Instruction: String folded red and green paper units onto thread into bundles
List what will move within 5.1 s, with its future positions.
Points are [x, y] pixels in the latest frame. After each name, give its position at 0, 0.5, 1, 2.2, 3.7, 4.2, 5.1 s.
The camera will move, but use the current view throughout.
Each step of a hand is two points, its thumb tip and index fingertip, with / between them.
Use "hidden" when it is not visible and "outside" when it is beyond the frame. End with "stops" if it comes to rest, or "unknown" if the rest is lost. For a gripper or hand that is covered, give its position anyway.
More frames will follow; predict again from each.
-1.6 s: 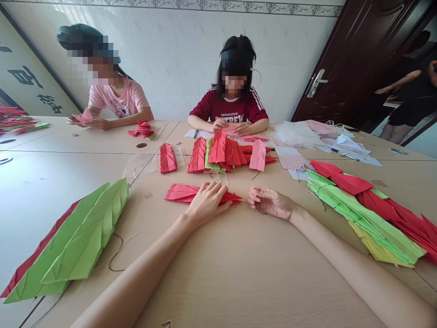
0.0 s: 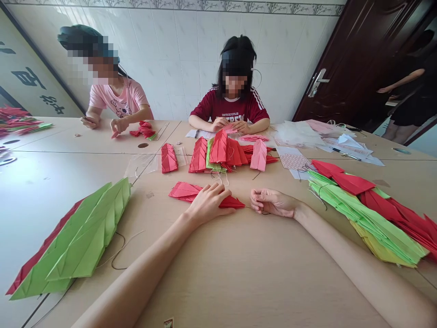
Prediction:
left hand: [234, 209]/[228, 199] [234, 209]/[228, 199] [235, 209]/[233, 197] [238, 209]/[235, 204] stops
right hand: [254, 197]/[260, 201] [253, 197]/[260, 201] [253, 195]/[260, 200] [254, 198]/[261, 202] [245, 213]/[240, 203] [246, 208]/[244, 213] [237, 204]/[237, 197]

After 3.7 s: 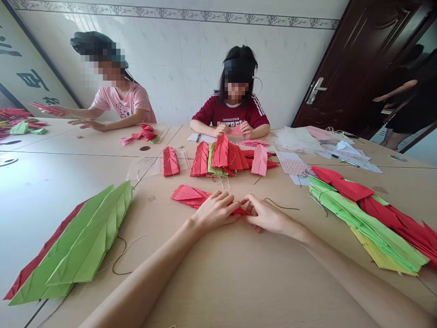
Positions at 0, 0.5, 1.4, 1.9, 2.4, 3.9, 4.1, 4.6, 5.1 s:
red folded paper bundle on thread: [207, 200] [207, 201] [207, 200] [209, 200] [231, 202] [220, 215] [221, 215] [219, 216] [218, 219]
left hand: [240, 212]/[238, 207] [241, 215]/[235, 208] [240, 213]/[238, 206] [240, 215]/[243, 199] [220, 207]/[222, 199] [239, 200]/[236, 204] [239, 201]/[233, 206] [238, 203]/[234, 209] [237, 209]/[233, 216]
right hand: [246, 218]/[242, 208] [248, 214]/[245, 218] [239, 209]/[239, 202] [242, 203]/[240, 207] [267, 186]/[266, 190] [270, 192]/[267, 195] [271, 191]/[274, 197] [273, 191]/[272, 192] [256, 216]/[267, 218]

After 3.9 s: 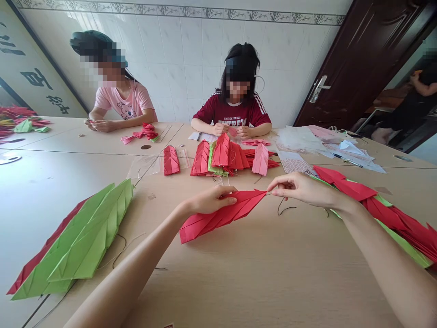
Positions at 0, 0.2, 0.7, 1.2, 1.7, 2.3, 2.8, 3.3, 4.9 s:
red folded paper bundle on thread: [220, 214] [220, 214] [219, 215] [218, 218] [219, 219] [208, 218] [207, 216] [206, 215] [204, 227]
left hand: [238, 199]/[236, 203] [239, 200]/[233, 205] [238, 203]/[233, 208] [237, 208]/[233, 215] [247, 223]/[248, 203] [241, 225]/[244, 216] [241, 225]/[241, 217] [245, 217]/[241, 212] [250, 234]/[244, 220]
right hand: [270, 192]/[268, 194] [271, 191]/[275, 197] [274, 190]/[273, 191] [256, 216]/[266, 218] [251, 214]/[259, 219] [262, 207]/[265, 216] [265, 206]/[273, 216] [273, 203]/[283, 212] [281, 189]/[288, 199]

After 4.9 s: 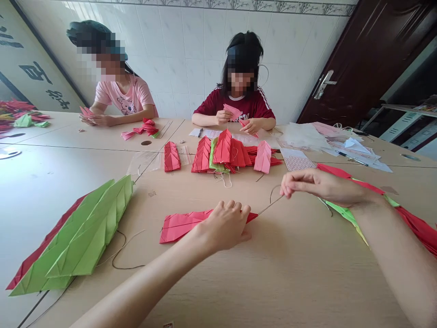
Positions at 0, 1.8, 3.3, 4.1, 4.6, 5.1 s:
red folded paper bundle on thread: [205, 225] [218, 237] [235, 234] [234, 228] [233, 224] [230, 222]
left hand: [252, 232]/[245, 218] [238, 212]/[248, 207] [251, 201]/[248, 195] [253, 198]/[249, 204] [249, 194]/[250, 197] [248, 188]/[248, 190]
right hand: [286, 187]/[292, 198] [289, 163]/[288, 165] [258, 181]/[254, 191] [258, 181]/[253, 188] [254, 188]/[248, 186] [254, 196]/[246, 187]

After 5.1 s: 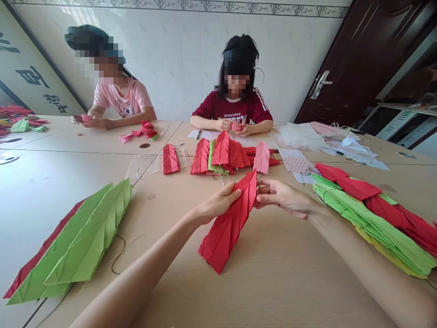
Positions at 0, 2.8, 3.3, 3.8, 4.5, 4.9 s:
red folded paper bundle on thread: [229, 223] [212, 230] [213, 231] [215, 232] [216, 230] [213, 229]
right hand: [253, 197]/[245, 188] [277, 178]/[279, 175] [278, 179]/[280, 175] [278, 178]/[279, 177] [251, 196]/[248, 180] [253, 193]/[249, 192]

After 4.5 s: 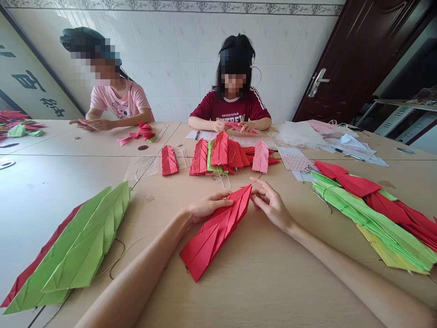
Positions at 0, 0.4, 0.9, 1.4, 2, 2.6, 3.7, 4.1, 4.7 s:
red folded paper bundle on thread: [216, 231] [214, 230] [213, 230] [215, 230] [215, 230] [218, 229] [228, 220] [222, 219] [218, 223]
left hand: [236, 201]/[237, 196] [235, 203]/[237, 198] [235, 206]/[236, 199] [234, 202]/[235, 194] [234, 202]/[237, 195] [236, 196]/[239, 190] [233, 188]/[234, 187] [226, 187]/[227, 191] [226, 186]/[229, 198]
right hand: [251, 196]/[247, 180] [252, 193]/[249, 192] [264, 183]/[261, 186] [274, 179]/[272, 181] [273, 182]/[267, 174] [242, 201]/[233, 192] [241, 205]/[235, 197] [241, 204]/[231, 200] [237, 213]/[234, 219]

